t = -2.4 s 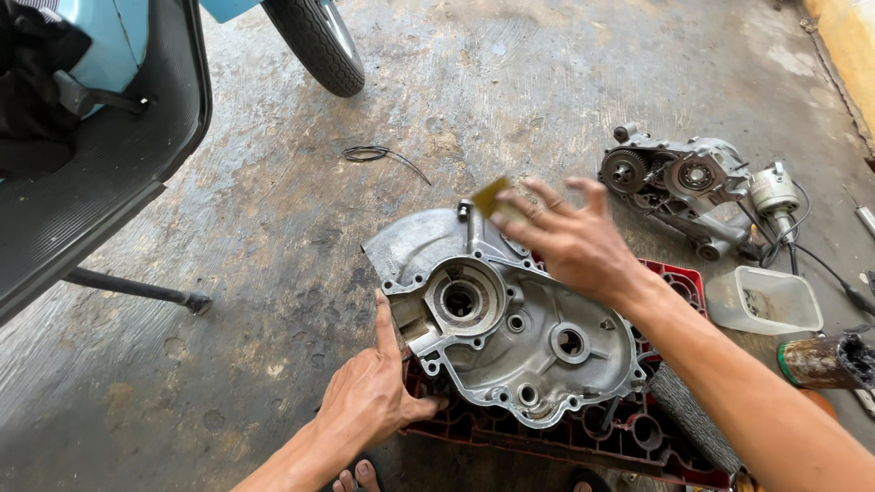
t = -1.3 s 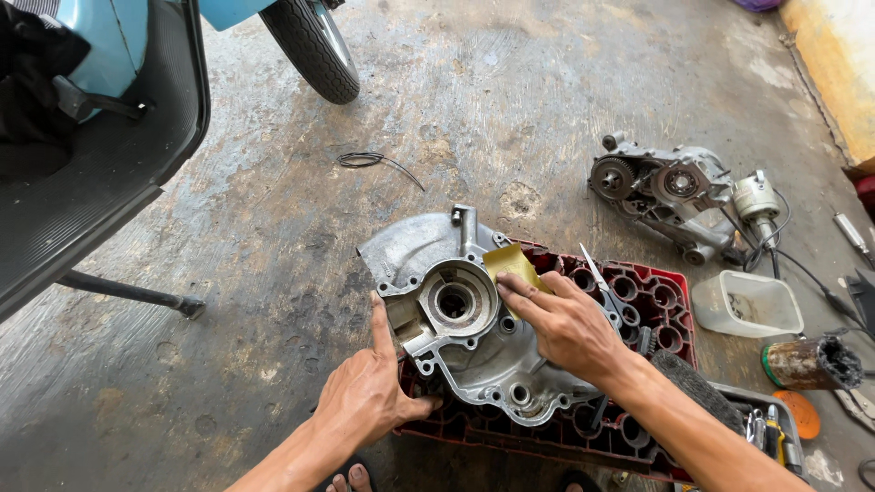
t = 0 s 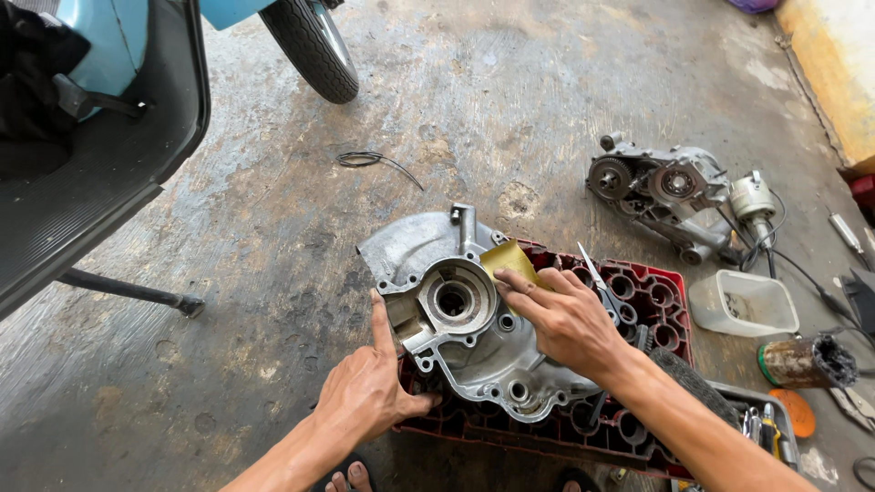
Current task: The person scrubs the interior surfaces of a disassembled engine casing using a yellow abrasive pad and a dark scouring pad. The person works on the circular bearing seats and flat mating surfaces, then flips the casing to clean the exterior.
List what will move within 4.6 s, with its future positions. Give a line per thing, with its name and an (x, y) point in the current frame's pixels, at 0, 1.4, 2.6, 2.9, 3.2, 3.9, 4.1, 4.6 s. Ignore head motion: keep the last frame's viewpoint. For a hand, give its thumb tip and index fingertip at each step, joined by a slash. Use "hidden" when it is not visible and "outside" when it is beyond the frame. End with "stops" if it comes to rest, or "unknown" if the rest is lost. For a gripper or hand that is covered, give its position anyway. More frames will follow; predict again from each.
yellow and gray folded sandpaper: (507, 262) (510, 288) (522, 296) (520, 297) (521, 299) (526, 297) (525, 295) (526, 290)
right hand: (548, 308)/(505, 293) (518, 323)/(520, 315) (521, 297)/(530, 267) (516, 297)/(521, 276) (502, 298)/(508, 290) (501, 309)/(538, 273) (502, 305)/(543, 276) (507, 296)/(542, 269)

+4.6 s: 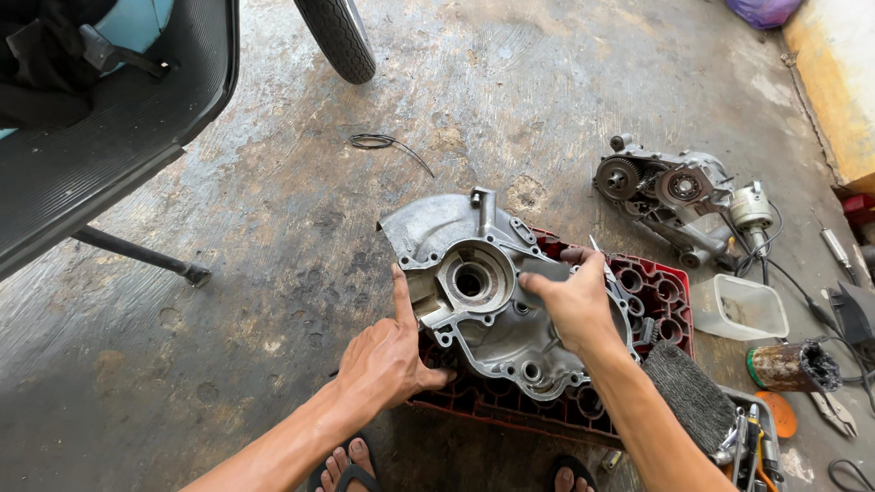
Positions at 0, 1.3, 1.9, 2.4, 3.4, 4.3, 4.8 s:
yellow and gray folded sandpaper: (543, 275) (530, 272) (530, 275) (533, 292) (538, 288) (539, 287) (538, 279)
right hand: (525, 279)/(559, 256) (531, 288)/(536, 285) (527, 303)/(522, 296) (524, 311)/(518, 304) (527, 310)/(519, 300) (521, 280)/(527, 274) (520, 275)/(526, 270)

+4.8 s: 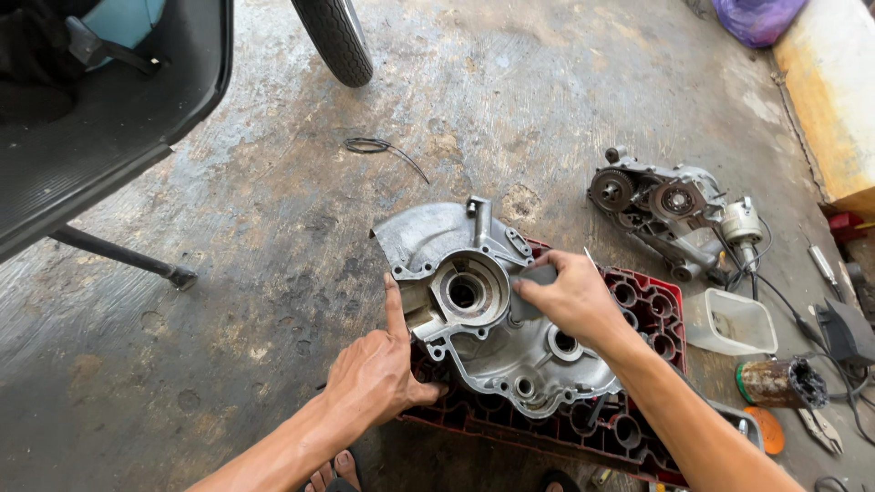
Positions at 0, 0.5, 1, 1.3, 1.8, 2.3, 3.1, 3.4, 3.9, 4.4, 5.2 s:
yellow and gray folded sandpaper: (532, 290) (520, 242) (521, 243) (504, 230) (483, 222) (462, 220) (441, 226) (435, 231) (429, 237) (431, 227) (446, 236)
left hand: (440, 391)/(384, 272) (439, 388)/(385, 273) (439, 387)/(383, 275) (438, 384)/(384, 278) (441, 387)/(381, 281) (437, 385)/(381, 274) (441, 384)/(379, 275) (439, 385)/(380, 271) (440, 386)/(383, 272) (440, 386)/(384, 271) (439, 290)/(360, 231)
right hand: (514, 285)/(520, 280) (506, 258)/(510, 253) (508, 262)/(505, 260) (495, 247)/(493, 246) (483, 241)/(480, 236) (466, 235)/(465, 231) (452, 238)/(449, 241) (448, 237)/(441, 245) (449, 235)/(442, 249) (436, 226)/(434, 235) (444, 245)/(430, 230)

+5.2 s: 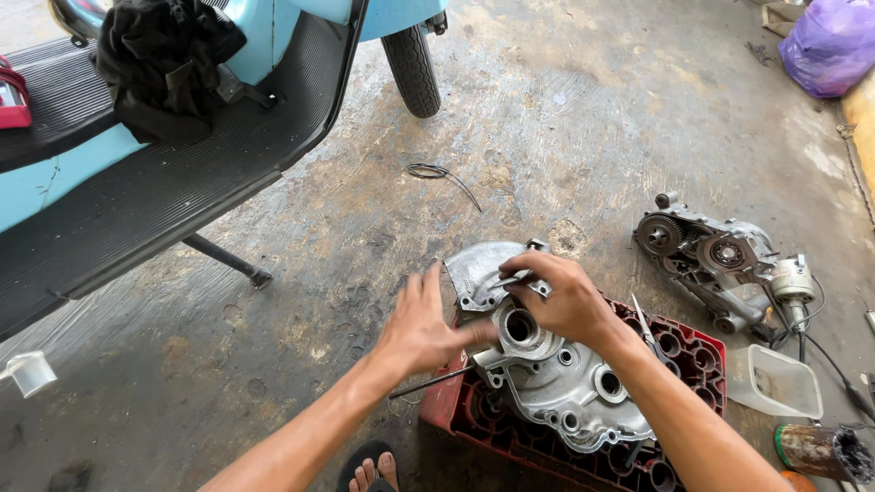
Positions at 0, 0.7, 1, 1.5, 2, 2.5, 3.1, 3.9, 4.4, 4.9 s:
yellow and gray folded sandpaper: (513, 280) (497, 278) (489, 268) (474, 283) (477, 281) (476, 288) (475, 292) (480, 285) (468, 294) (484, 282)
left hand: (508, 332)/(435, 265) (488, 277)/(483, 285) (493, 281)/(474, 278) (490, 294)/(479, 267) (488, 294)/(474, 261) (487, 301)/(476, 294) (485, 302)/(470, 295) (487, 294)/(471, 288) (479, 305)/(463, 298) (491, 296)/(475, 290)
right hand: (510, 288)/(499, 274) (491, 278)/(493, 262) (494, 279)/(504, 245) (536, 307)/(547, 285) (536, 306)/(546, 286) (539, 309)/(545, 288) stops

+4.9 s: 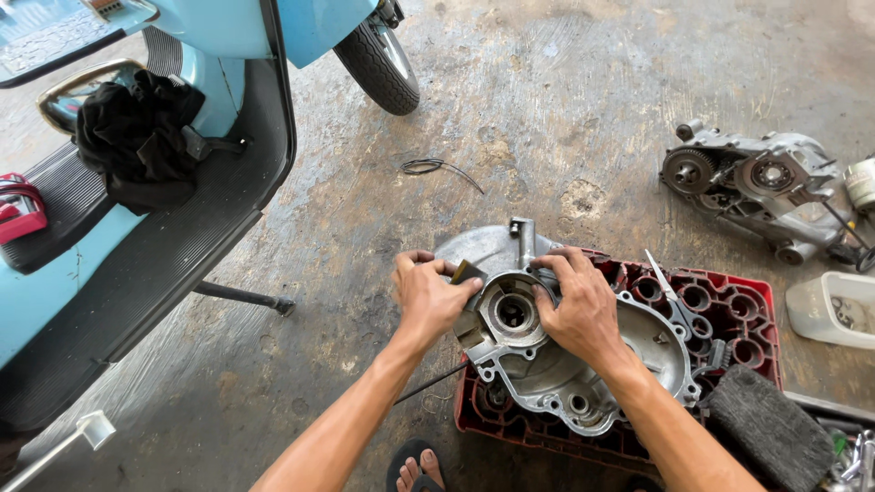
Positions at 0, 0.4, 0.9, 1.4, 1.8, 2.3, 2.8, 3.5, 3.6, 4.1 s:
yellow and gray folded sandpaper: (468, 275) (461, 283) (438, 292) (411, 266) (450, 263) (477, 309) (466, 309) (463, 312) (468, 302) (469, 297)
left hand: (476, 288)/(462, 284) (468, 295)/(455, 291) (448, 301)/(433, 297) (429, 265)/(417, 269) (468, 265)/(457, 254) (444, 339)/(447, 360) (457, 364)/(446, 389) stops
right hand: (535, 291)/(535, 267) (536, 291)/(534, 268) (536, 289)/(534, 266) (534, 291)/(533, 267) (462, 288)/(465, 262) (479, 317)/(469, 312) (477, 316)/(452, 304) stops

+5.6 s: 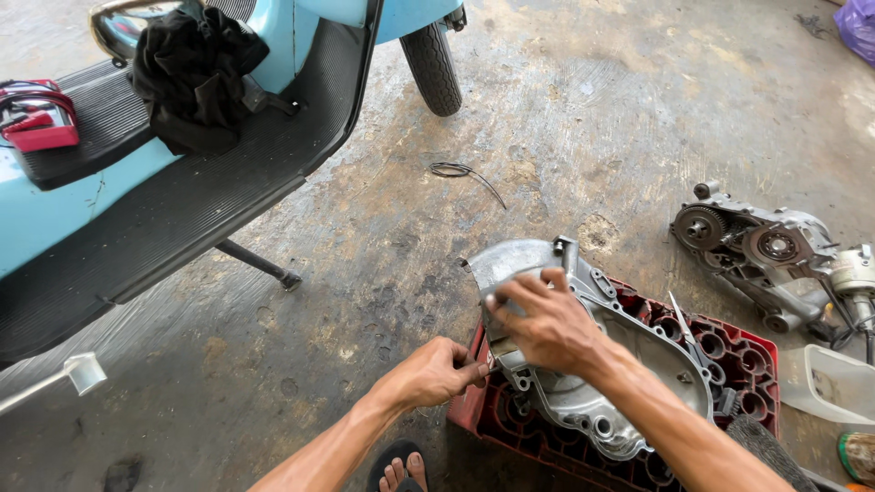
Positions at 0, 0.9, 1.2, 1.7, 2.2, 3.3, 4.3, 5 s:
yellow and gray folded sandpaper: (500, 309) (498, 311) (638, 253) (598, 263) (720, 275) (706, 369) (737, 395) (737, 395)
dark scouring pad: (768, 452) (768, 452) (768, 452) (768, 452) (768, 452) (768, 452) (669, 433) (650, 457)
left hand: (490, 367)/(472, 390) (490, 369)/(470, 387) (464, 296)/(475, 333) (497, 288)/(483, 316) (454, 269)/(458, 287) (530, 368)/(508, 338) (496, 368)/(476, 382) (493, 368)/(477, 381)
right hand: (506, 320)/(490, 305) (514, 320)/(472, 316) (652, 266)/(651, 241) (597, 276)/(597, 249) (718, 293)/(727, 266) (705, 409)/(703, 385) (665, 472)/(677, 423) (629, 488)/(645, 445)

